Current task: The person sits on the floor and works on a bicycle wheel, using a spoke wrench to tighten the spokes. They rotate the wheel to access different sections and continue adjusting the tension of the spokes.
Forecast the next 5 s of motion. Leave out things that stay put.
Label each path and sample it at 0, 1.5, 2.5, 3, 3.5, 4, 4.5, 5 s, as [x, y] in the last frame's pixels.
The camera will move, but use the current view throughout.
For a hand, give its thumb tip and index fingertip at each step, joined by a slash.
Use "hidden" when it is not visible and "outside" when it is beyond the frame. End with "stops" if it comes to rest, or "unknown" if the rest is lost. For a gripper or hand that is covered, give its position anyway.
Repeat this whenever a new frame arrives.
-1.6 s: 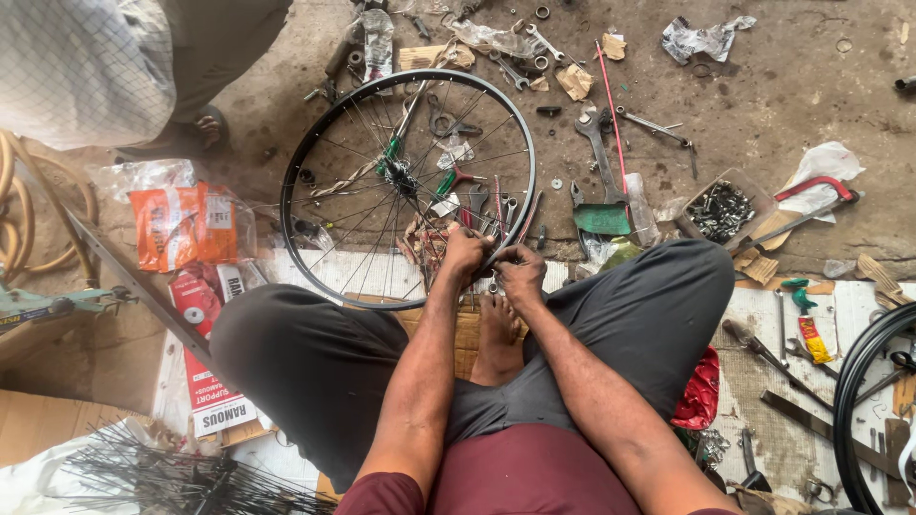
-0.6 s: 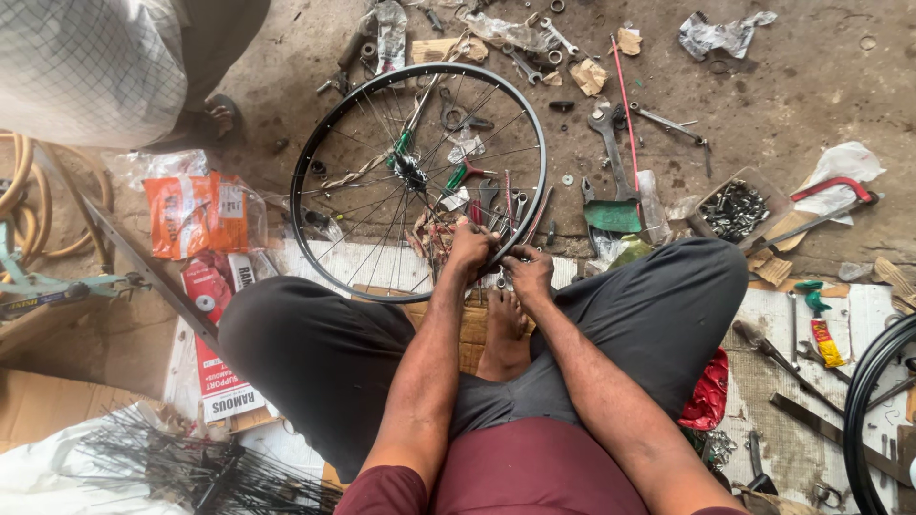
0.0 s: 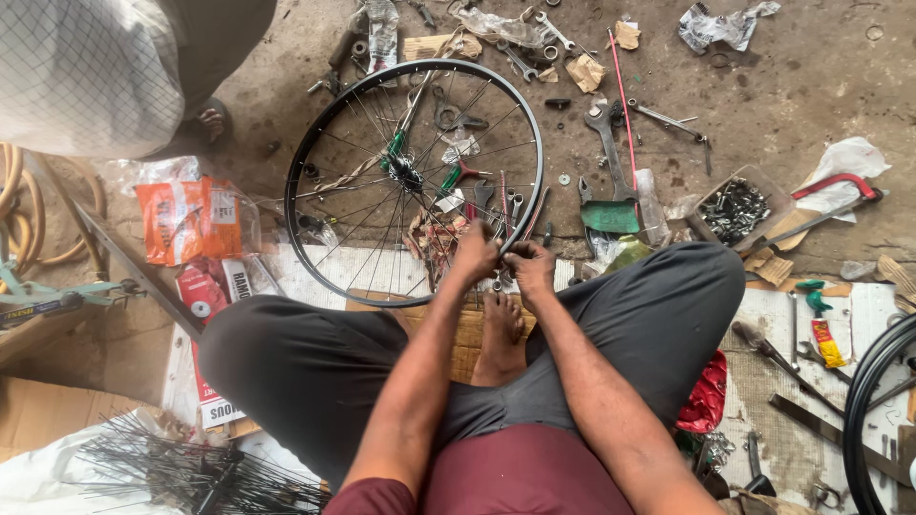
black spoked bicycle wheel: [414, 180] [409, 174] [409, 180] [406, 181] [401, 185] [380, 192] [384, 182] [391, 175]
left hand: [497, 241]/[492, 237] [497, 234]/[496, 252] [483, 256]/[482, 260] [457, 250]/[454, 252] [486, 259]/[485, 258] [499, 250]/[495, 248] [482, 234]/[482, 230] [477, 243]/[482, 237]
right hand: [505, 256]/[508, 250] [504, 253]/[505, 247] [535, 223]/[537, 215] [508, 236]/[509, 235] [518, 224]/[520, 222] [505, 226]/[507, 222] [508, 238]/[507, 232] [499, 251]/[502, 244]

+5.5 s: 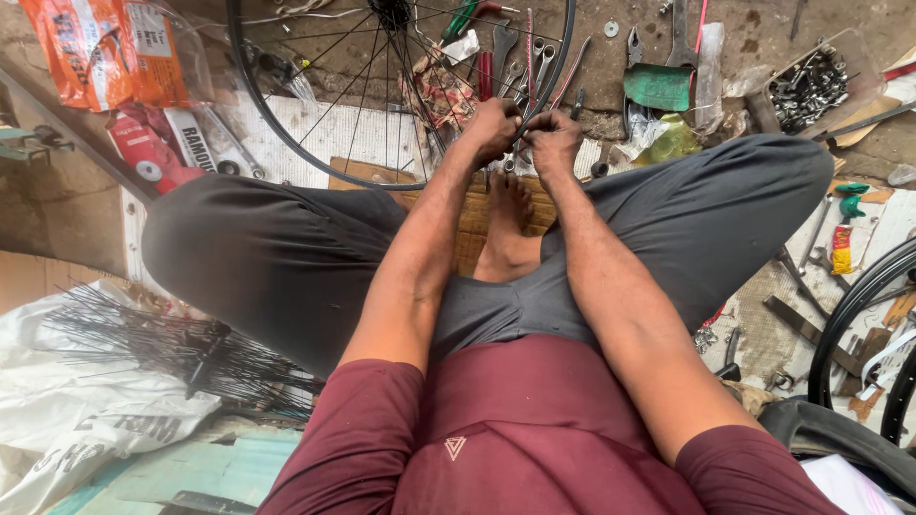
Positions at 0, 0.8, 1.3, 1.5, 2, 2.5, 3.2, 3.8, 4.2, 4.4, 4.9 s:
black spoked bicycle wheel: [399, 29] [408, 13] [405, 12] [406, 11] [405, 12] [407, 11] [398, 19] [393, 27] [394, 34] [397, 28] [396, 24]
left hand: [519, 118]/[519, 119] [533, 107]/[530, 114] [530, 110]/[527, 116] [531, 110]/[526, 114] [530, 109]/[527, 116] [531, 109]/[527, 115] [527, 106]/[516, 110] [520, 99]/[510, 107] [519, 95]/[515, 105] [525, 92]/[522, 102] [522, 99]/[521, 110]
right hand: [528, 132]/[529, 126] [537, 128]/[540, 123] [537, 127]/[540, 123] [537, 128]/[543, 121] [537, 128]/[540, 121] [539, 131]/[538, 119] [533, 131]/[528, 122] [524, 122]/[525, 112] [530, 111]/[530, 105] [529, 115]/[531, 104] [526, 119]/[529, 108]

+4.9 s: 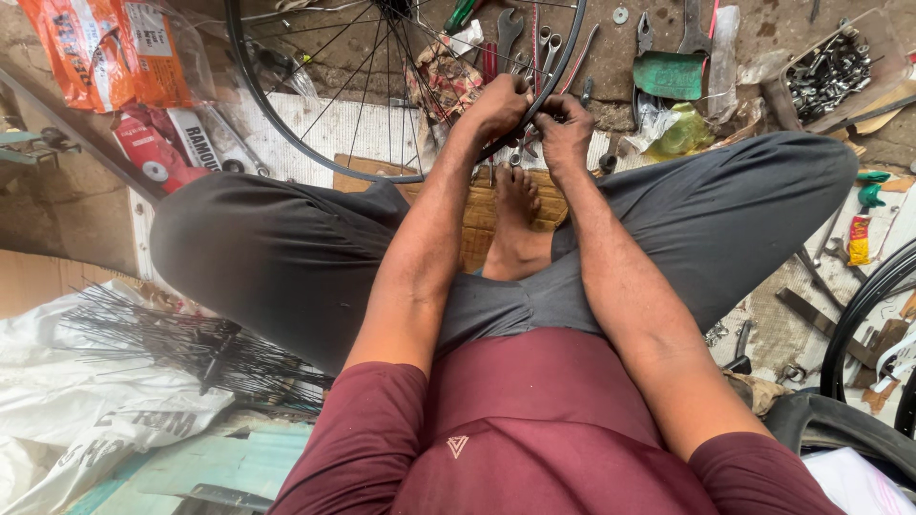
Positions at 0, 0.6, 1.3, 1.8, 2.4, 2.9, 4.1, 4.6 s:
black spoked bicycle wheel: [404, 20] [407, 19] [405, 18] [397, 24] [377, 37] [398, 40] [351, 25] [371, 17]
handful of small silver spoke nipples: hidden hidden hidden hidden hidden [569, 103] [522, 96] [510, 99]
left hand: [532, 95]/[531, 106] [537, 95]/[536, 103] [527, 98]/[529, 96] [533, 87]/[525, 101] [507, 97]/[498, 101] [436, 159]/[434, 158] [367, 40]/[346, 30] [371, 70]/[369, 70]
right hand: [537, 115]/[539, 104] [540, 115]/[540, 104] [539, 114]/[538, 105] [535, 116]/[537, 104] [567, 89]/[571, 83] [576, 85]/[580, 75] [525, 65]/[515, 69] [503, 70]/[500, 70]

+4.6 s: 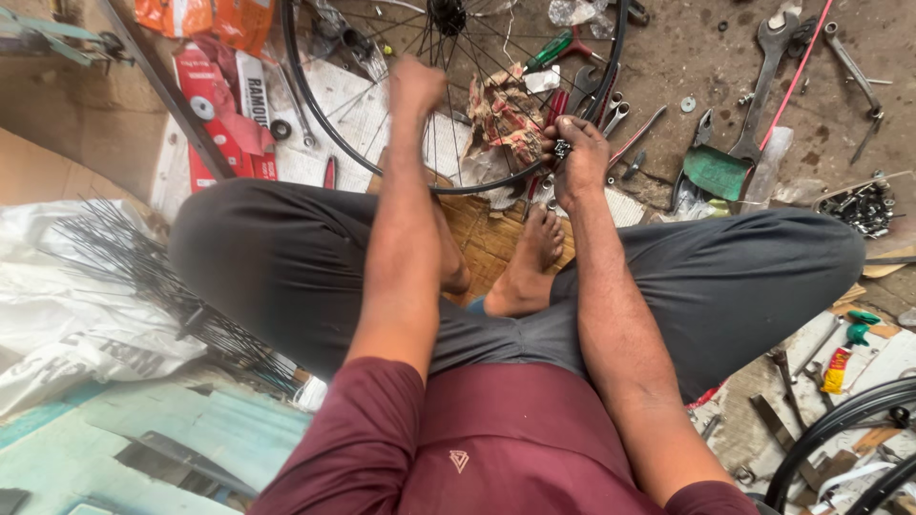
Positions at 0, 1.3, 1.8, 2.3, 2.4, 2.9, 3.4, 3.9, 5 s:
black spoked bicycle wheel: [451, 31] [444, 24] [446, 23] [439, 24] [436, 24] [441, 25] [449, 30] [473, 35] [475, 43]
handful of small silver spoke nipples: [561, 149] [558, 152] [577, 148] [569, 153] [568, 154] [560, 159] [581, 143] hidden hidden
left hand: [431, 78]/[428, 78] [468, 10]/[482, 7] [477, 28]/[482, 43] [474, 43]/[470, 40] [470, 42]/[465, 41] [451, 39]/[462, 40] [483, 144]/[477, 138] [526, 152]/[519, 148] [556, 139]/[544, 137]
right hand: [563, 121]/[560, 120] [558, 127]/[554, 129] [584, 133]/[583, 119] [545, 160]/[539, 149] [547, 167]/[539, 158] [567, 140]/[561, 132] [589, 114]/[588, 113] [578, 142]/[581, 136] [556, 166]/[565, 162]

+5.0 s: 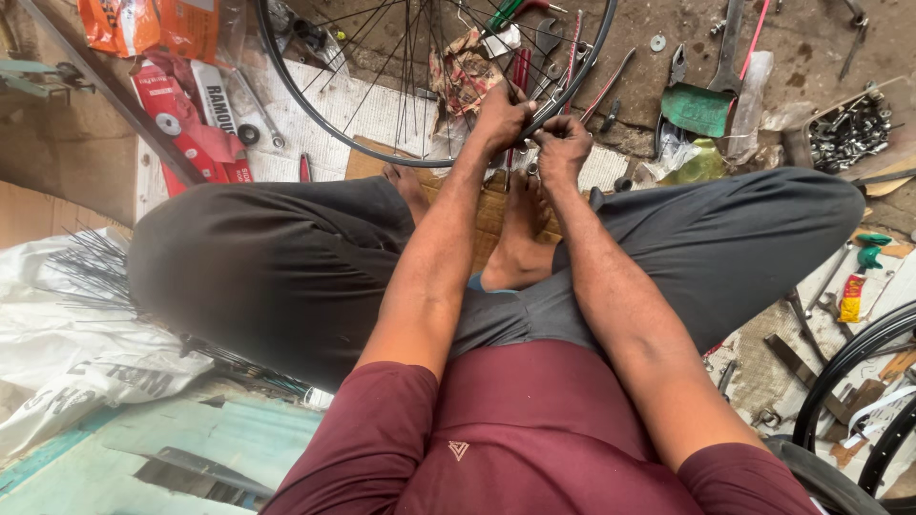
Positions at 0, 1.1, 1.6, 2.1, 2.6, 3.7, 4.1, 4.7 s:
black spoked bicycle wheel: [434, 14] outside outside outside outside [451, 4] [452, 5] outside
left hand: [533, 104]/[520, 104] [531, 107]/[519, 105] [540, 107]/[529, 110] [537, 107]/[527, 111] [530, 106]/[516, 109] [534, 120]/[526, 129] stops

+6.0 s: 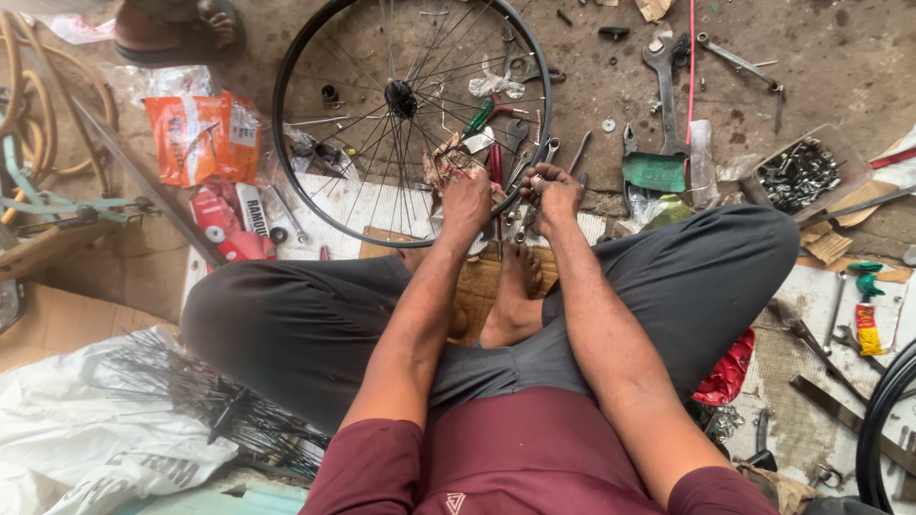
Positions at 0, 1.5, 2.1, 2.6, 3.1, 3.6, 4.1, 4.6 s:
left hand: [483, 196]/[477, 184] [502, 185]/[499, 186] [479, 202]/[476, 203] [456, 166]/[455, 175] [473, 193]/[471, 192] [493, 184]/[487, 187] [510, 167]/[510, 178] [499, 168]/[497, 177]
right hand: [536, 179]/[537, 168] [542, 174]/[545, 170] [542, 174]/[545, 171] [530, 175]/[534, 171] [527, 180]/[531, 175] [517, 191]/[516, 187] [516, 188]/[518, 185] [504, 182]/[508, 179]

